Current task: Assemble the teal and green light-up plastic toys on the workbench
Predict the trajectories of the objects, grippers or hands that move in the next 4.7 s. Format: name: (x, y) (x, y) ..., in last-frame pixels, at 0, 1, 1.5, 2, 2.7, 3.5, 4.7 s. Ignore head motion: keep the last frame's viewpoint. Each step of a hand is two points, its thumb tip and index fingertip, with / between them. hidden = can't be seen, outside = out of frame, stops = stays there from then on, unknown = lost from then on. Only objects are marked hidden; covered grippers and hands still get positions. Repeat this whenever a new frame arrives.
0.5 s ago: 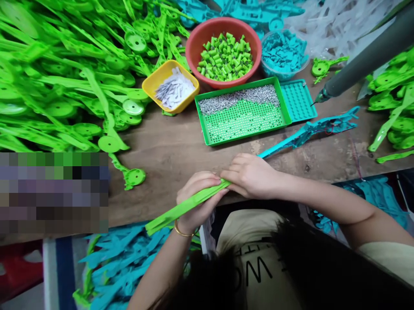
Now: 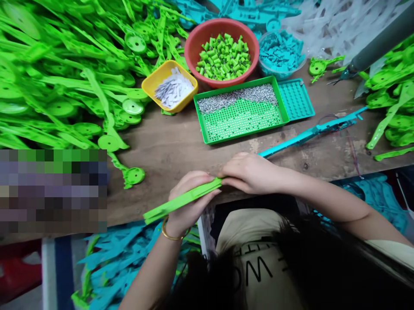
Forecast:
teal toy bow body with wiring: (303, 138) (302, 142) (306, 141) (307, 138) (314, 149) (313, 146) (319, 147)
green bow limb with clear blade: (191, 200) (196, 199) (198, 189) (199, 188) (179, 213) (174, 200) (189, 165)
green limb cover with round end: (190, 195) (194, 194) (198, 183) (199, 182) (179, 207) (174, 195) (196, 158)
left hand: (219, 189)/(214, 181) (210, 192)/(207, 188) (223, 185)/(213, 173) (231, 179)/(224, 172) (240, 187)/(233, 176) (245, 188)/(237, 187) (242, 177)/(240, 178)
right hand: (222, 185)/(220, 182) (205, 192)/(209, 190) (236, 179)/(236, 170) (238, 175)/(236, 163) (237, 193)/(235, 175) (231, 199)/(230, 175) (249, 163)/(239, 158)

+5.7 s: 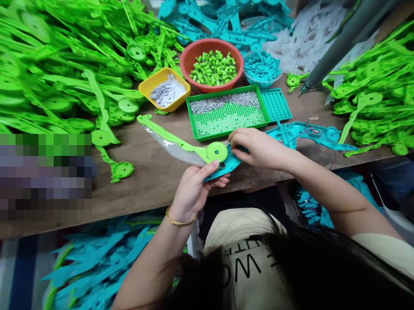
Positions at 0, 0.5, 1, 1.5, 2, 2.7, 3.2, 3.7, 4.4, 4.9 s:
teal toy bow body with wiring: (283, 135) (279, 133) (276, 139) (286, 131) (303, 124) (308, 128) (315, 136) (322, 137) (269, 155) (268, 155)
green bow limb with clear blade: (178, 151) (171, 151) (172, 150) (171, 143) (159, 135) (198, 124) (228, 111) (220, 113) (190, 162) (189, 163)
green limb cover with round end: (183, 145) (178, 146) (178, 144) (178, 138) (167, 130) (206, 115) (230, 97) (222, 99) (194, 159) (194, 160)
left hand: (222, 161)/(225, 169) (218, 164)/(220, 171) (222, 166)/(222, 172) (216, 157)/(218, 165) (222, 161)/(223, 161) (248, 155)/(253, 156) (206, 102)/(216, 104) (197, 108)/(215, 102) (210, 178)/(202, 162) (221, 176)/(218, 166)
right hand: (233, 151)/(231, 152) (243, 145)/(240, 141) (244, 147)/(243, 150) (242, 164)/(237, 133) (241, 152)/(236, 143) (258, 168)/(253, 120) (343, 168)/(282, 119) (356, 163)/(281, 121) (224, 190)/(220, 162) (222, 170)/(222, 170)

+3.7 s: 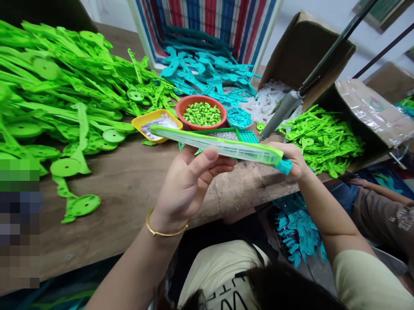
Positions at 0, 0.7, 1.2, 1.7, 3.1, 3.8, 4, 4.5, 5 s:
teal toy bow body with wiring: (285, 165) (250, 181) (249, 181) (249, 181) (265, 168) (263, 180) (267, 177) (255, 172) (251, 178)
green bow limb with clear blade: (223, 149) (180, 191) (177, 192) (178, 193) (191, 171) (200, 138) (201, 137) (187, 166) (178, 192)
green limb cover with round end: (225, 141) (183, 188) (181, 190) (181, 192) (196, 164) (204, 133) (205, 131) (194, 159) (182, 188)
left hand: (220, 147)/(221, 142) (198, 207)/(191, 191) (208, 204)/(205, 195) (208, 204)/(205, 195) (231, 185)/(228, 176) (256, 171)/(246, 158) (258, 167)/(245, 158) (230, 179)/(225, 168) (200, 194)/(194, 192)
right hand: (298, 175)/(258, 154) (210, 219)/(206, 191) (209, 198)/(208, 199) (211, 199)/(210, 200) (236, 174)/(239, 175) (247, 164)/(252, 164) (249, 164)/(253, 162) (235, 170)/(239, 171) (199, 215)/(199, 190)

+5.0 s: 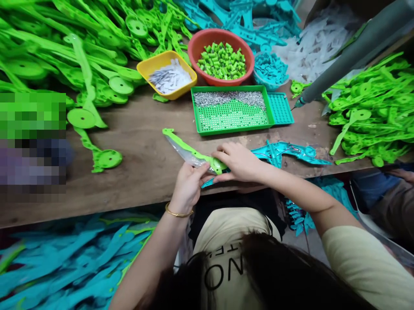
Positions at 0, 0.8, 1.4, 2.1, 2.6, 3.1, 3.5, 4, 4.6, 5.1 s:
teal toy bow body with wiring: (273, 153) (269, 153) (270, 150) (265, 165) (269, 150) (274, 141) stops
green limb cover with round end: (195, 153) (197, 150) (195, 150) (197, 148) (196, 119) (218, 138) stops
left hand: (214, 163)/(208, 159) (213, 160)/(205, 159) (213, 161)/(205, 159) (211, 155)/(205, 153) (213, 159)/(203, 159) (206, 178)/(204, 174) (216, 175)/(215, 167) (220, 180)/(217, 169) stops
right hand: (213, 184)/(213, 158) (212, 184)/(216, 160) (212, 180)/(217, 161) (210, 174)/(217, 156) (226, 147)/(219, 130) (230, 163)/(226, 157) (219, 165)/(219, 165) (223, 167)/(220, 163) (226, 166)/(226, 167) (224, 164)/(225, 163)

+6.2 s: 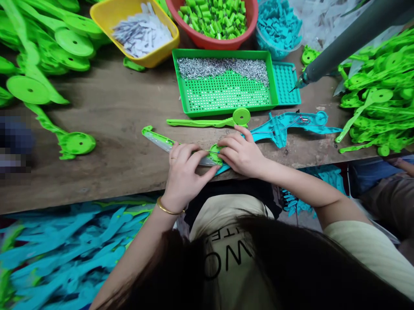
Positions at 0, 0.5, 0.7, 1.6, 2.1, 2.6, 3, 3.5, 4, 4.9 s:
left hand: (217, 166)/(210, 155) (217, 166)/(210, 156) (216, 167)/(208, 154) (221, 165)/(219, 154) (221, 164)/(219, 155) (222, 164)/(219, 154) (230, 151)/(226, 144) (225, 156)/(225, 148) (226, 164)/(221, 155) (226, 162)/(220, 151)
right hand: (220, 156)/(219, 156) (222, 151)/(222, 151) (222, 151)/(221, 149) (230, 148)/(229, 147) (230, 147)/(228, 146) (232, 148)/(229, 147) (231, 147)/(229, 148) (232, 151)/(229, 148) (232, 151)/(229, 150) (233, 144)/(232, 145)

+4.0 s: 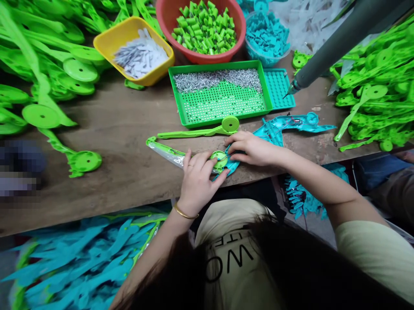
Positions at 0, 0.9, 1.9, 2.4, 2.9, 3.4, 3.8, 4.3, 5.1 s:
green limb cover with round end: (199, 133) (199, 133) (199, 133) (199, 133) (199, 133) (199, 133) (199, 133) (200, 132) (182, 145)
left hand: (225, 171)/(220, 162) (226, 169)/(219, 158) (228, 160)/(235, 154) (227, 161)/(234, 154) (228, 161)/(233, 154) (229, 159)/(234, 154) (190, 155)/(189, 148) (155, 159)/(155, 158) (137, 136)/(146, 137)
right hand: (231, 157)/(228, 157) (231, 150)/(231, 151) (238, 147)/(238, 149) (241, 144)/(242, 145) (252, 138)/(253, 140) (255, 138)/(257, 139) (254, 139)/(256, 138) (234, 129)/(222, 123) (210, 166)/(204, 148)

